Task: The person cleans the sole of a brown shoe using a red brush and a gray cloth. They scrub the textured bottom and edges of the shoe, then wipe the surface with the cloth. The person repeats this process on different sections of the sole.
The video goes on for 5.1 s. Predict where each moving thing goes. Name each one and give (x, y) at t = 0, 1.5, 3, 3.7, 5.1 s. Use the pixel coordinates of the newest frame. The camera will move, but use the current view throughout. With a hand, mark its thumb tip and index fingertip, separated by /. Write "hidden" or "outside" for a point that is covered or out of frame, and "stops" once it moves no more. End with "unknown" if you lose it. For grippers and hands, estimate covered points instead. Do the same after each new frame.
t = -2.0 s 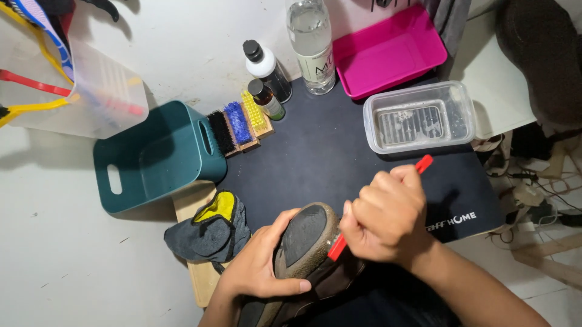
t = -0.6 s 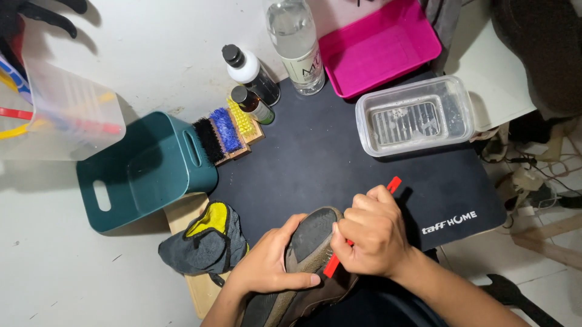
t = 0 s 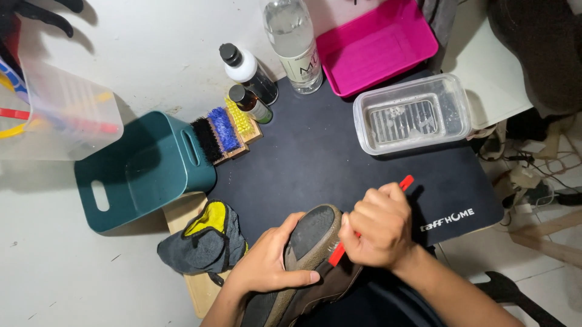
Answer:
brown leather shoe: (306, 269) (311, 269) (314, 270) (309, 278) outside
red wire brush: (369, 222) (382, 217) (380, 203) (363, 240) (365, 284)
left hand: (321, 279)/(318, 222) (321, 279)/(315, 220) (325, 280)/(318, 219) (319, 296)/(324, 227) outside/(341, 304)
right hand: (351, 207)/(371, 232) (354, 206)/(370, 235) (365, 190)/(382, 219) (344, 220)/(369, 243) (339, 269)/(380, 281)

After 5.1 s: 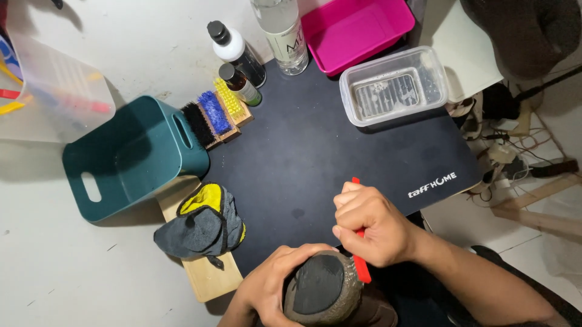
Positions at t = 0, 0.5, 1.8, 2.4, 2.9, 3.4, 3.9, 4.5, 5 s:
brown leather shoe: (332, 295) (333, 294) (245, 305) (249, 276) (271, 258) (263, 270) (309, 264) (266, 286) (267, 275)
red wire brush: (358, 233) (362, 244) (343, 173) (346, 185) stops
gray and yellow cloth: (200, 225) (200, 225) (200, 225) (200, 225) (196, 232) (224, 250) (261, 243) (192, 252) (193, 217)
left hand: (316, 323)/(337, 255) (316, 321)/(337, 252) outside/(272, 261) (227, 325)/(257, 236) (196, 256)/(185, 218) (153, 290)/(143, 259) outside/(217, 323) (178, 245)/(144, 248) outside/(155, 246)
right hand: (333, 225)/(371, 230) (336, 232)/(372, 238) (315, 171)/(331, 174) (286, 258)/(262, 230) (275, 284)/(281, 219) (281, 269)/(273, 239) (306, 253)/(290, 237) (297, 275)/(272, 254) (327, 251)/(284, 231)

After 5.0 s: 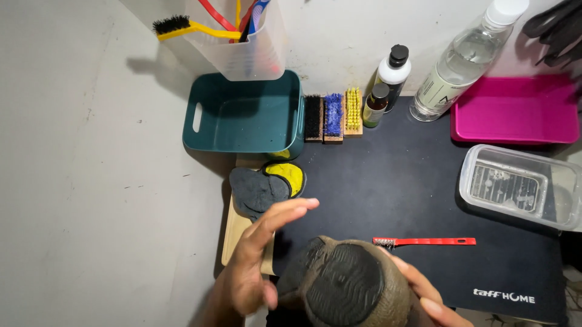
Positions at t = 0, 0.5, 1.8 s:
brown leather shoe: (346, 286) (365, 261) hidden
red wire brush: (425, 242) (425, 242) (536, 189)
left hand: (271, 301)/(305, 211) (346, 263)/(386, 213) unknown
right hand: (430, 302)/(376, 255) (416, 306)/(408, 263) outside/(566, 193)

